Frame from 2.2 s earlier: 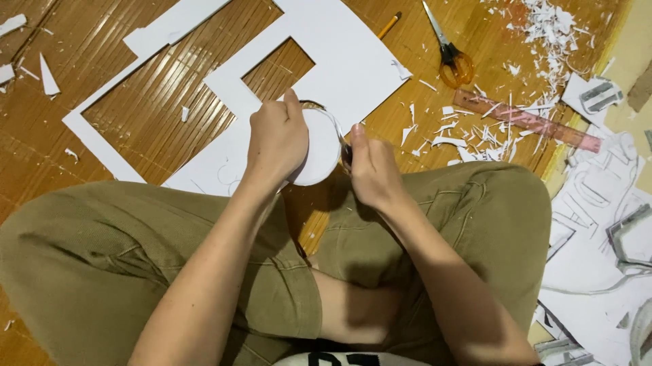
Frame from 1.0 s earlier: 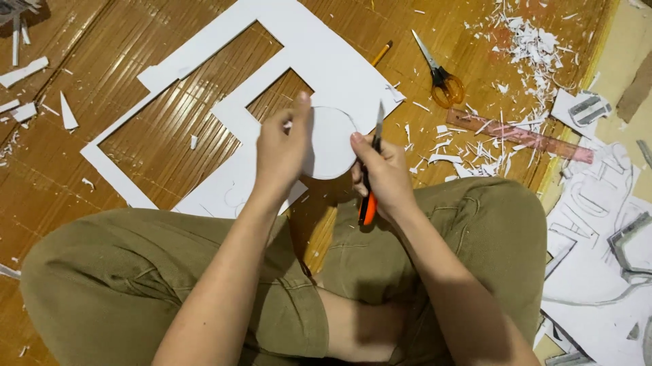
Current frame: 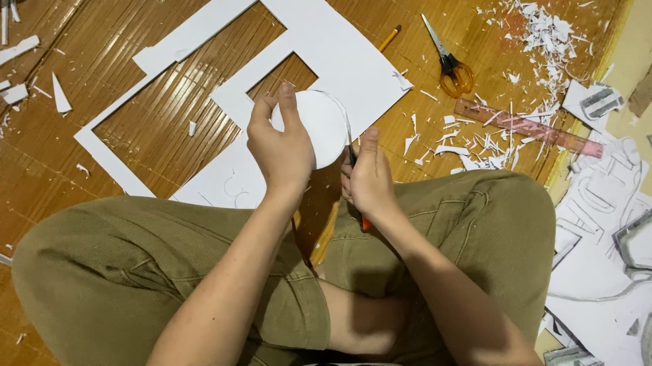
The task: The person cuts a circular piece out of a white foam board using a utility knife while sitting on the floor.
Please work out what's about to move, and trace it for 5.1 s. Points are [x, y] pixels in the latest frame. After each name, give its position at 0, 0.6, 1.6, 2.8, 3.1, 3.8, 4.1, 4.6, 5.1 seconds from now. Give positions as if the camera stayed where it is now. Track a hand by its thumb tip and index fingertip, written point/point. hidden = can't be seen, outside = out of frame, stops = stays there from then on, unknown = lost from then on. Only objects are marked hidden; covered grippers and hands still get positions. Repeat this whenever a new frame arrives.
white foam disc: [316, 129] [320, 137] [321, 128] [321, 133] [323, 136] [328, 144] [321, 134] [324, 146] [325, 152]
orange and black utility knife: [354, 166] [356, 156] [359, 168] [361, 167] [359, 166] [371, 165] [361, 165] [361, 162] [377, 165]
left hand: [282, 86]/[297, 107] [294, 95]/[308, 117] [286, 86]/[304, 112] [289, 87]/[306, 113] [290, 92]/[308, 116] [304, 95]/[318, 122] [298, 84]/[303, 117] [302, 96]/[315, 129] [308, 102]/[316, 140]
right hand: [380, 129]/[347, 172] [375, 122]/[355, 165] [391, 126]/[352, 171] [385, 126]/[356, 174] [382, 127]/[356, 173] [396, 120]/[363, 165] [382, 124]/[358, 170] [380, 124]/[358, 170] [409, 113]/[373, 164]

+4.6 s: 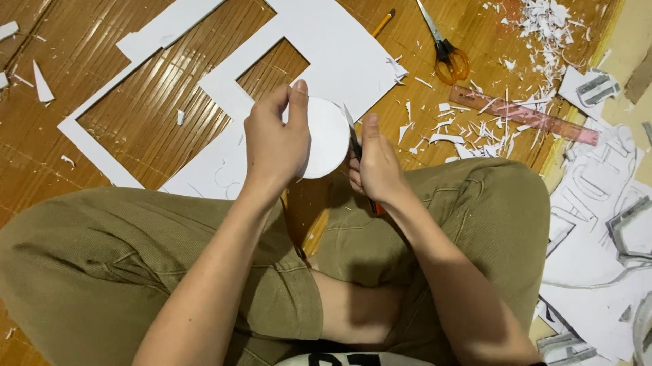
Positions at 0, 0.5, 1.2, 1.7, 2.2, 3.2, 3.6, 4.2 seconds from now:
white foam disc: [319, 137] [320, 144] [317, 136] [322, 136] [347, 112] [484, 59] [468, 53] [423, 72]
orange and black utility knife: [358, 154] [375, 156] [357, 150] [379, 146] [407, 135] [486, 132] [476, 125] [458, 133]
white foam board with cutouts: [227, 93] [227, 93] [227, 93] [227, 93] [227, 93] [207, 101] [179, 76] [155, 56]
left hand: [296, 84]/[309, 120] [301, 91]/[311, 131] [295, 76]/[310, 116] [304, 79]/[310, 124] [251, 52]/[299, 76] [264, 132]/[224, 105] [242, 127]/[195, 71] [194, 97]/[168, 63]
right hand: [377, 114]/[354, 162] [407, 102]/[371, 155] [379, 119]/[361, 173] [413, 93]/[371, 142] [390, 99]/[390, 102] [526, 71]/[521, 86] [514, 66]/[507, 79] [468, 80]/[455, 84]

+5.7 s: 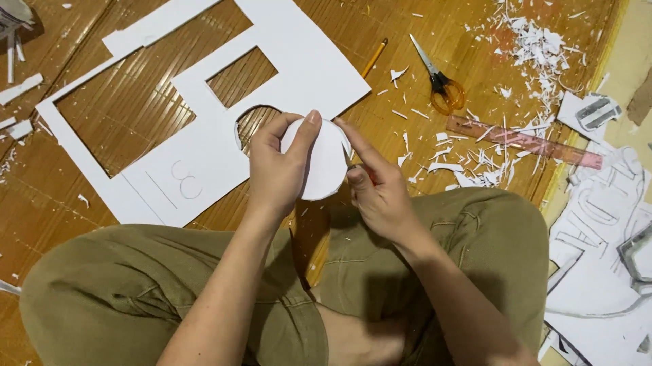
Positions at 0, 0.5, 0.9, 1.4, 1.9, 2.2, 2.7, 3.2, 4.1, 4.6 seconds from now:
white foam disc: [320, 160] [322, 164] [321, 166] [319, 167] [321, 167] [320, 168] [319, 165] [319, 167] [328, 175] [320, 171]
left hand: [319, 114]/[325, 134] [322, 118]/[327, 137] [318, 121]/[323, 138] [314, 122]/[322, 136] [320, 119]/[327, 139] [323, 124]/[326, 140] [321, 122]/[324, 139] [324, 124]/[326, 143] [334, 129]/[336, 148] [323, 123]/[329, 143]
right hand: [352, 175]/[341, 123] [351, 167]/[341, 123] [349, 177]/[341, 127] [353, 184]/[337, 137] [346, 181]/[337, 125] [353, 176]/[343, 137] [350, 190]/[335, 123] [357, 193]/[337, 124] [365, 177]/[339, 133] [355, 187]/[336, 130]

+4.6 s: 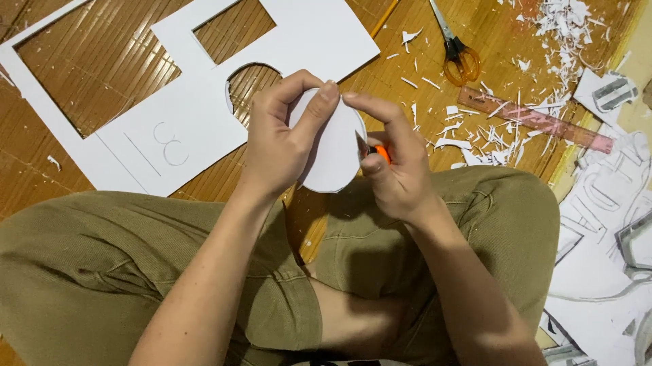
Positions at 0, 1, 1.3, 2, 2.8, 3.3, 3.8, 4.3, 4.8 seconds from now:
white foam disc: [331, 143] [336, 155] [334, 149] [338, 155] [341, 147] [337, 104] [333, 82] [335, 68] [341, 64]
orange and black utility knife: [375, 151] [379, 147] [380, 161] [380, 145] [394, 153] [391, 136] [398, 98] [396, 92] [394, 81]
left hand: [340, 86]/[343, 110] [342, 93]/[339, 138] [330, 81]/[326, 131] [342, 87]/[334, 138] [337, 115]/[329, 108] [320, 69]/[323, 73] [322, 52]/[317, 44] [331, 36]/[322, 24] [331, 18]/[330, 15]
right hand: [373, 166]/[351, 96] [377, 152]/[355, 113] [372, 182]/[346, 97] [373, 156]/[350, 104] [368, 135]/[361, 104] [366, 94]/[374, 96] [378, 80]/[367, 74] [376, 73]/[374, 51] [370, 80]/[375, 24]

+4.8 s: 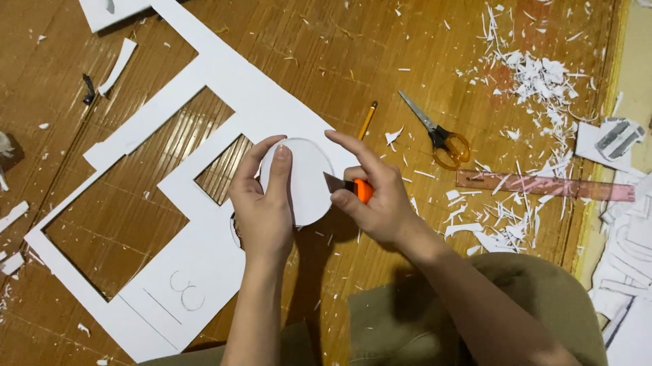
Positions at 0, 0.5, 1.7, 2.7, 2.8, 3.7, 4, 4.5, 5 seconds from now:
orange and black utility knife: [356, 188] [347, 197] [354, 186] [347, 195] [346, 196] [361, 186] [359, 187] [341, 197] [346, 184]
left hand: [283, 150]/[284, 139] [277, 151]/[281, 144] [283, 158]/[279, 148] [276, 154]/[277, 144] [274, 155]/[275, 145] [280, 153]/[280, 142] [272, 148]/[279, 141] [267, 149]/[274, 141] [266, 148]/[272, 139]
right hand: [330, 198]/[329, 135] [317, 222]/[319, 141] [332, 205]/[315, 142] [329, 225]/[315, 139] [330, 226]/[314, 140] [388, 162]/[348, 108] [367, 174]/[349, 102] [309, 220]/[314, 131] [310, 199]/[313, 137]

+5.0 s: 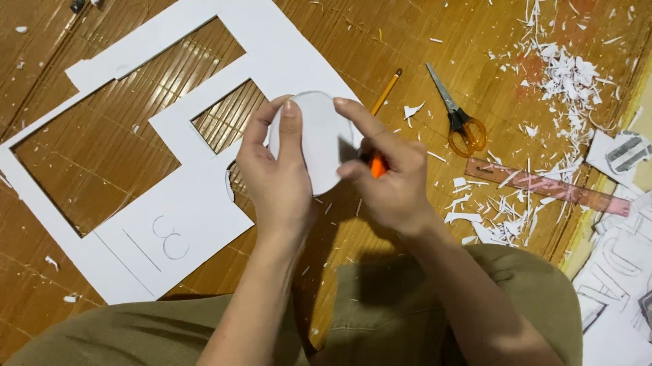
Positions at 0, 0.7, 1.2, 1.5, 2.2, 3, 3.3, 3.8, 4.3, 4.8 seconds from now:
left hand: [290, 110]/[294, 102] [297, 111]/[297, 102] [293, 107]/[298, 100] [295, 109]/[304, 100] [301, 110]/[305, 102] [299, 110]/[296, 93] [290, 108]/[293, 92] [291, 109]/[294, 92] [305, 112]/[303, 97] [307, 112]/[307, 95]
right hand: [332, 173]/[341, 106] [338, 173]/[348, 107] [334, 186]/[343, 97] [343, 188]/[345, 96] [347, 178]/[350, 98] [368, 181]/[349, 104] [348, 192]/[343, 99] [352, 196]/[340, 92] [351, 191]/[346, 99] [355, 185]/[349, 97]

